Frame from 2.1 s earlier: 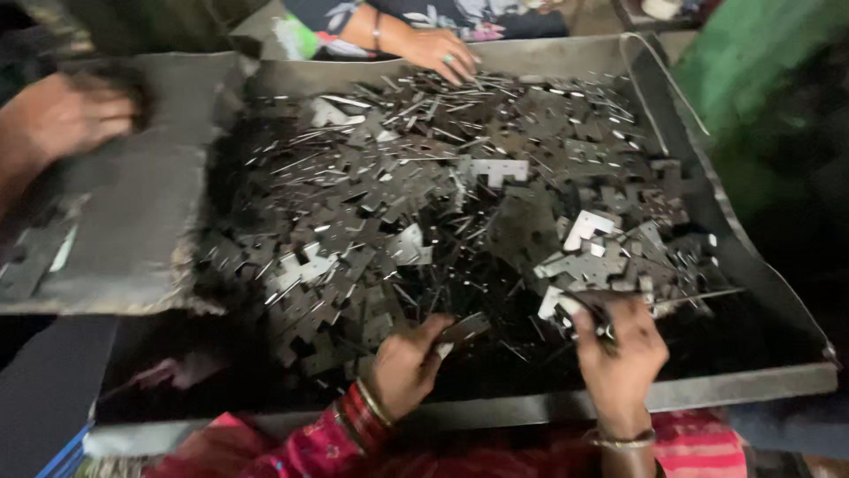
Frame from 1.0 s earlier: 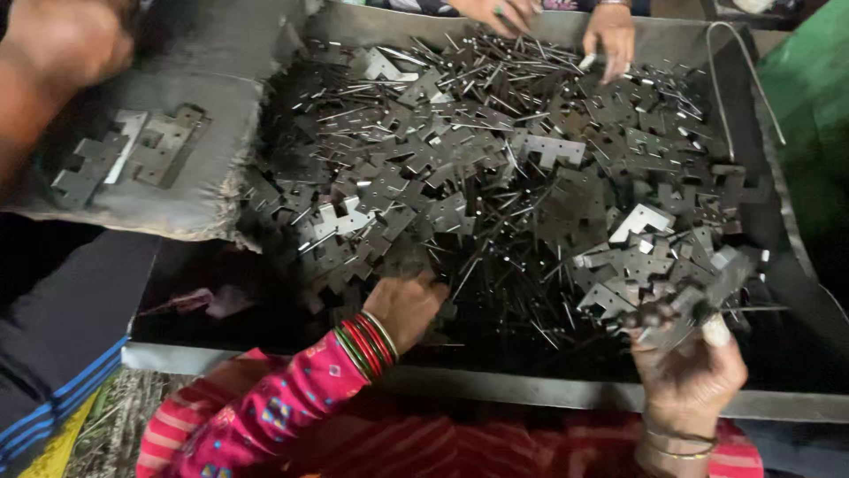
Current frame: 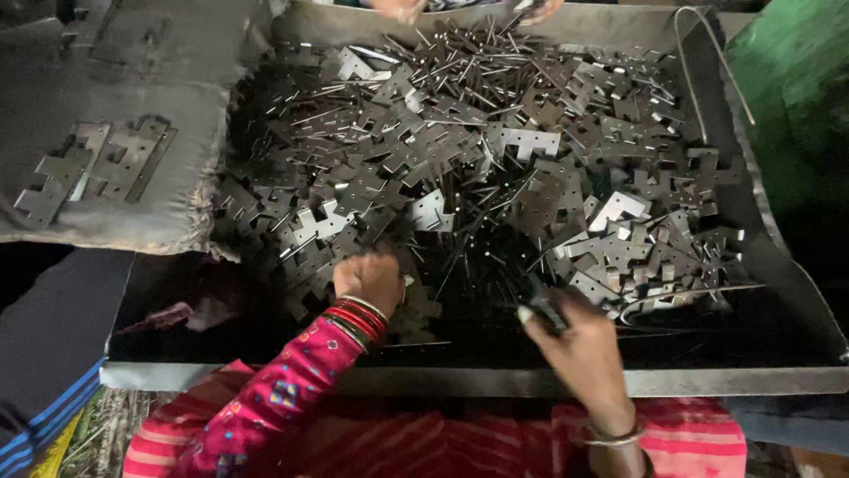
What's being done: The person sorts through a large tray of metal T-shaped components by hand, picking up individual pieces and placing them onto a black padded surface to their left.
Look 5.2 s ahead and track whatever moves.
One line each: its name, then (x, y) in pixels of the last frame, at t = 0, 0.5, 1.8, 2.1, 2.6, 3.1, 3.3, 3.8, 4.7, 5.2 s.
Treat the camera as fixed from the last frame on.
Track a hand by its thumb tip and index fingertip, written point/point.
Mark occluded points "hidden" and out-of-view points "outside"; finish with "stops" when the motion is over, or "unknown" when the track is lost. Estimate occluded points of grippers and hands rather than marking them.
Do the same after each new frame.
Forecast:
notched metal hinge plate: (541, 303) (591, 322) hidden hidden hidden hidden hidden hidden hidden hidden
notched metal hinge: hidden hidden (478, 282) (326, 244) (43, 175) (43, 175) hidden hidden hidden hidden
notched metal hinge: hidden hidden hidden (568, 269) (125, 136) (127, 141) (127, 141) hidden hidden hidden
notched metal hinge plate: hidden hidden hidden hidden (574, 278) (691, 294) (657, 292) (533, 300) (496, 303) (205, 116)
left hand: (392, 278)/(380, 276) (403, 277)/(380, 270) (457, 300)/(466, 273) (383, 243)/(399, 212) (153, 141)/(124, 106) (411, 327)/(399, 321) (403, 309)/(410, 283) (433, 314)/(433, 283) (493, 335)/(499, 288) (191, 155)/(186, 143)
right hand: (527, 314)/(535, 299) (603, 287)/(600, 275) (593, 291)/(609, 276) (586, 282)/(600, 275) (575, 287)/(578, 271) (694, 311)/(678, 287) (634, 295)/(639, 270) (526, 313)/(543, 294) (507, 306)/(513, 278) (590, 294)/(595, 261)

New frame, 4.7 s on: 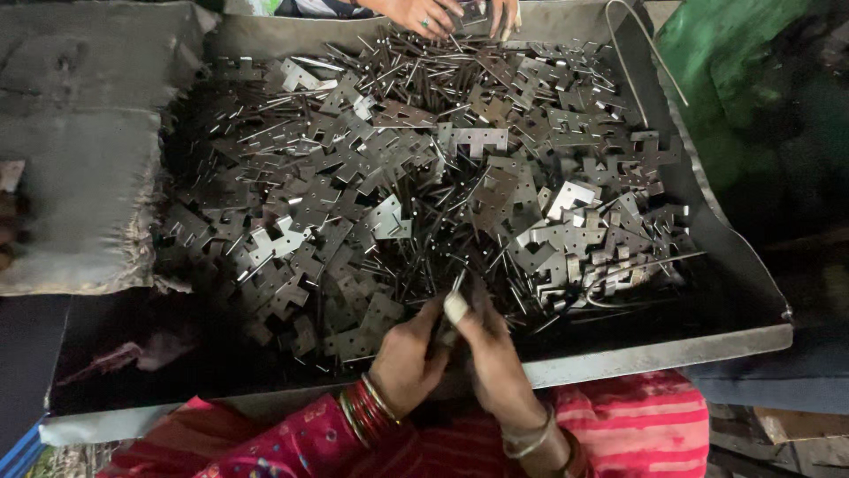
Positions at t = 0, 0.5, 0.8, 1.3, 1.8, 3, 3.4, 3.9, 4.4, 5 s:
notched metal hinge plate: (454, 308) (122, 147) (34, 171) (48, 168) hidden hidden hidden hidden hidden hidden
notched metal hinge plate: hidden (551, 252) (537, 245) (555, 241) (618, 218) (434, 292) (115, 155) outside outside hidden
shiny metal hinge plate: hidden hidden hidden hidden hidden hidden hidden hidden (343, 285) (368, 260)
notched metal hinge plate: hidden hidden hidden hidden hidden hidden hidden (554, 240) (548, 265) (598, 277)
left hand: (452, 341)/(453, 293) (109, 190)/(102, 177) (94, 178)/(29, 153) (372, 320)/(371, 318) (391, 324)/(381, 308) (440, 340)/(422, 286) (140, 209)/(132, 194) (296, 271)/(299, 267) (357, 331)/(353, 317) (359, 257)/(360, 252)
right hand: (464, 310)/(469, 280) (546, 286)/(547, 254) (543, 278)/(537, 250) (595, 255)/(602, 254) (617, 276)/(627, 245) (460, 302)/(455, 279) (541, 285)/(536, 248) (552, 262)/(557, 247) (532, 267)/(535, 261) (610, 260)/(603, 250)

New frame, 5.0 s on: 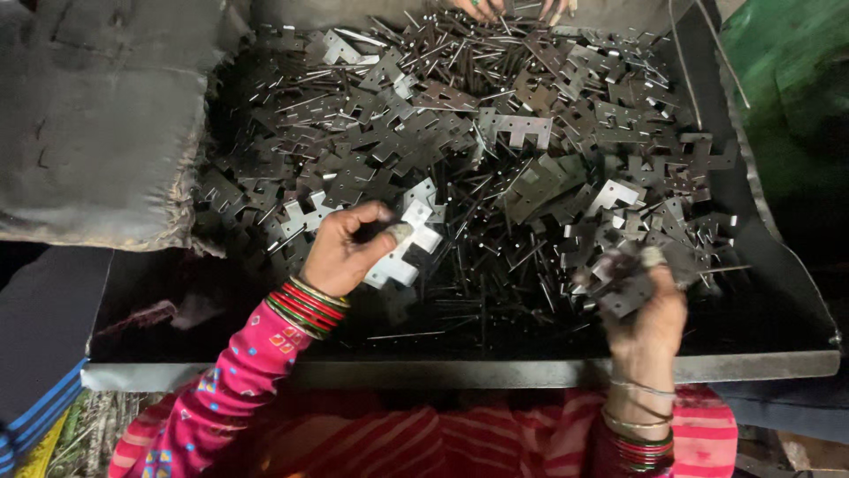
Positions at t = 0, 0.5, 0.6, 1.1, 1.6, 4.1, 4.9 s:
shiny metal hinge plate: (406, 236) (451, 264) (406, 215) (87, 117) hidden hidden hidden
notched metal hinge plate: (639, 276) (490, 282) hidden hidden hidden hidden hidden
notched metal hinge plate: hidden hidden hidden (600, 232) (680, 227) hidden hidden
notched metal hinge plate: hidden hidden hidden hidden hidden (599, 284) (600, 263)
left hand: (397, 232)/(398, 228) (436, 295)/(445, 262) (384, 250)/(388, 222) (144, 129)/(93, 94) (411, 347)/(404, 320) (181, 153)/(132, 121) (410, 317)/(411, 291)
right hand: (655, 261)/(648, 249) (470, 297)/(472, 255) (506, 277)/(525, 242) (581, 243)/(609, 234) (685, 279)/(697, 269) (587, 297)/(612, 291) (576, 263)/(574, 250)

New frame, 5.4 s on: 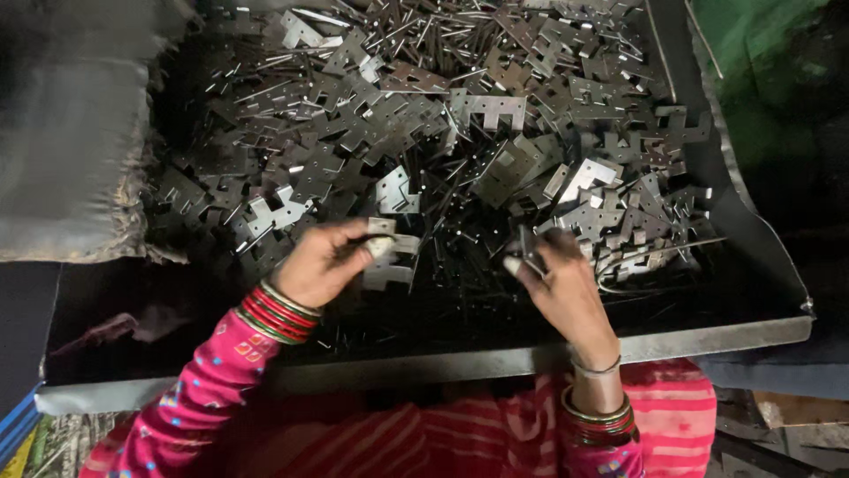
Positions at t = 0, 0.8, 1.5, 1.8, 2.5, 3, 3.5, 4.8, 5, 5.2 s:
notched metal hinge: (390, 255) (428, 265) outside (18, 151) (18, 151) (18, 151) (18, 151) hidden hidden hidden
notched metal hinge plate: (528, 247) (473, 260) hidden hidden hidden hidden hidden hidden hidden hidden
dark metal hinge plate: hidden hidden (575, 229) (567, 227) (502, 263) (483, 275) (594, 272) outside outside hidden
left hand: (382, 255)/(390, 233) (439, 301)/(425, 247) (32, 142)/outside (271, 210)/(251, 207) (373, 279)/(374, 262) (378, 279)/(391, 252) (412, 295)/(416, 274) (294, 201)/(263, 207) (330, 234)/(331, 240) (324, 242)/(323, 253)
right hand: (510, 269)/(519, 251) (484, 266)/(466, 258) (569, 253)/(608, 235) (566, 246)/(592, 226) (489, 265)/(505, 256) (487, 287)/(503, 269) (620, 229)/(609, 225) (576, 234)/(598, 218) (566, 240)/(591, 214) (551, 241)/(576, 217)

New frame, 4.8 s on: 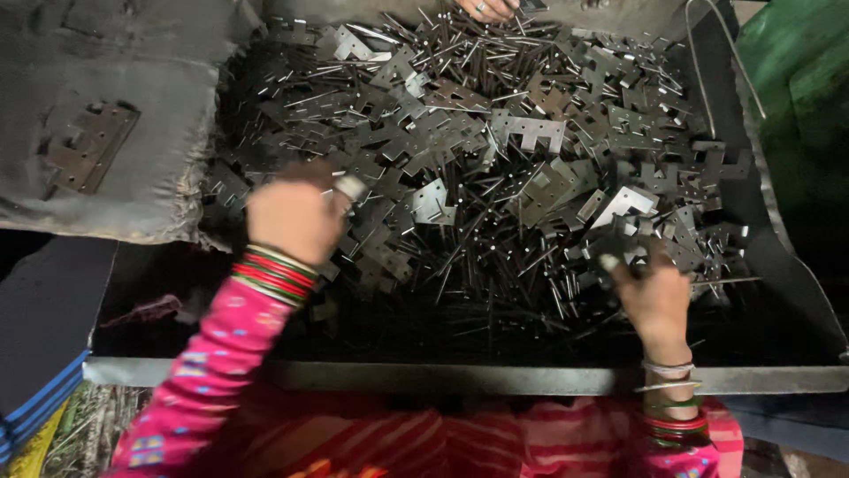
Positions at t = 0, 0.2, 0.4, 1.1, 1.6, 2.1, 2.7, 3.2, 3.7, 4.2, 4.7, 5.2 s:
notched metal hinge plate: (617, 247) (608, 248) (604, 250) (714, 250) (676, 265) (619, 270) hidden hidden hidden hidden hidden hidden
shiny metal hinge plate: hidden hidden (371, 227) (407, 230) (428, 255) (425, 240) (399, 215) (167, 122) hidden hidden hidden hidden
shiny metal hinge plate: hidden hidden hidden hidden hidden hidden hidden hidden (410, 187) (389, 182) (440, 214) (161, 111)
notched metal hinge plate: hidden hidden hidden hidden hidden hidden hidden (664, 218) (561, 228) (624, 223) (495, 251) hidden
left hand: (337, 202)/(307, 205) (364, 237)/(364, 243) (358, 245)/(356, 255) (383, 219)/(399, 209) (414, 272)/(420, 248) (408, 260)/(416, 237) (368, 248)/(376, 208) (187, 159)/(180, 135) (411, 212)/(411, 189) (380, 179)/(381, 173) (388, 244)/(387, 223) (216, 155)/(203, 141)
right hand: (605, 259)/(629, 246) (595, 265)/(622, 241) (580, 264)/(606, 243) (730, 289)/(748, 257) (686, 292)/(680, 265) (596, 285)/(600, 272) (522, 280)/(536, 255) (647, 222)/(651, 212) (555, 239)/(542, 225) (592, 228)/(597, 214) (497, 257)/(499, 231) (568, 233)/(554, 208)

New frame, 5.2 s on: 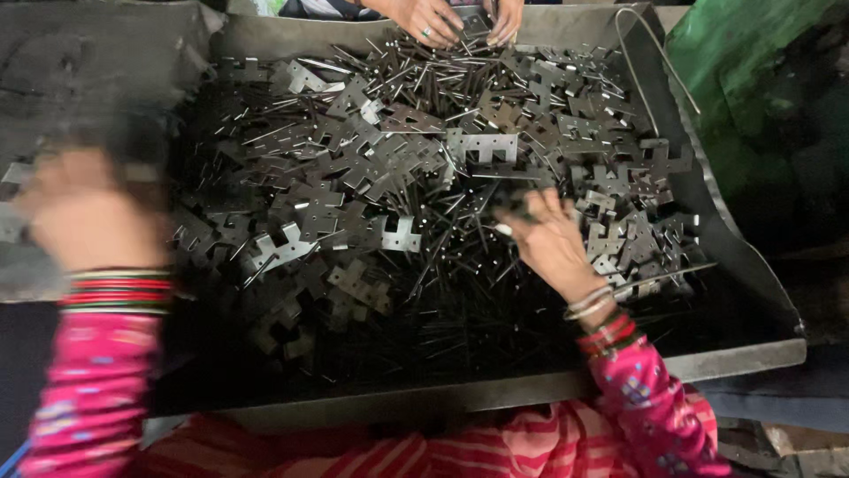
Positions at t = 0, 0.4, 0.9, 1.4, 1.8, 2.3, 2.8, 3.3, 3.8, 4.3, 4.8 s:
shiny metal hinge plate: (93, 166) (32, 185) stops
notched metal hinge plate: hidden (360, 225) (327, 210) (377, 241) (349, 237) (407, 292) (389, 296) (386, 297) (412, 288) (433, 281) (154, 114)
dark metal hinge plate: (520, 203) (581, 230) (561, 217) (460, 250) (500, 215) (466, 253) (671, 250) (815, 190) (538, 290) (485, 277) hidden
left hand: (159, 202)/(144, 190) (385, 252)/(384, 231) (322, 202)/(328, 192) (362, 253)/(364, 216) (339, 242)/(342, 223) (396, 296)/(395, 262) (378, 310)/(383, 288) (380, 321)/(385, 297) (384, 315)/(393, 275) (416, 307)/(426, 264) (144, 187)/(129, 151)
right hand: (523, 237)/(506, 214) (585, 214)/(570, 203) (552, 213)/(544, 207) (448, 253)/(446, 222) (501, 213)/(499, 195) (449, 274)/(453, 277) (680, 222)/(662, 224) (845, 164)/(821, 169) (569, 253)/(513, 257) (475, 283)/(481, 254) (504, 233)/(516, 219)

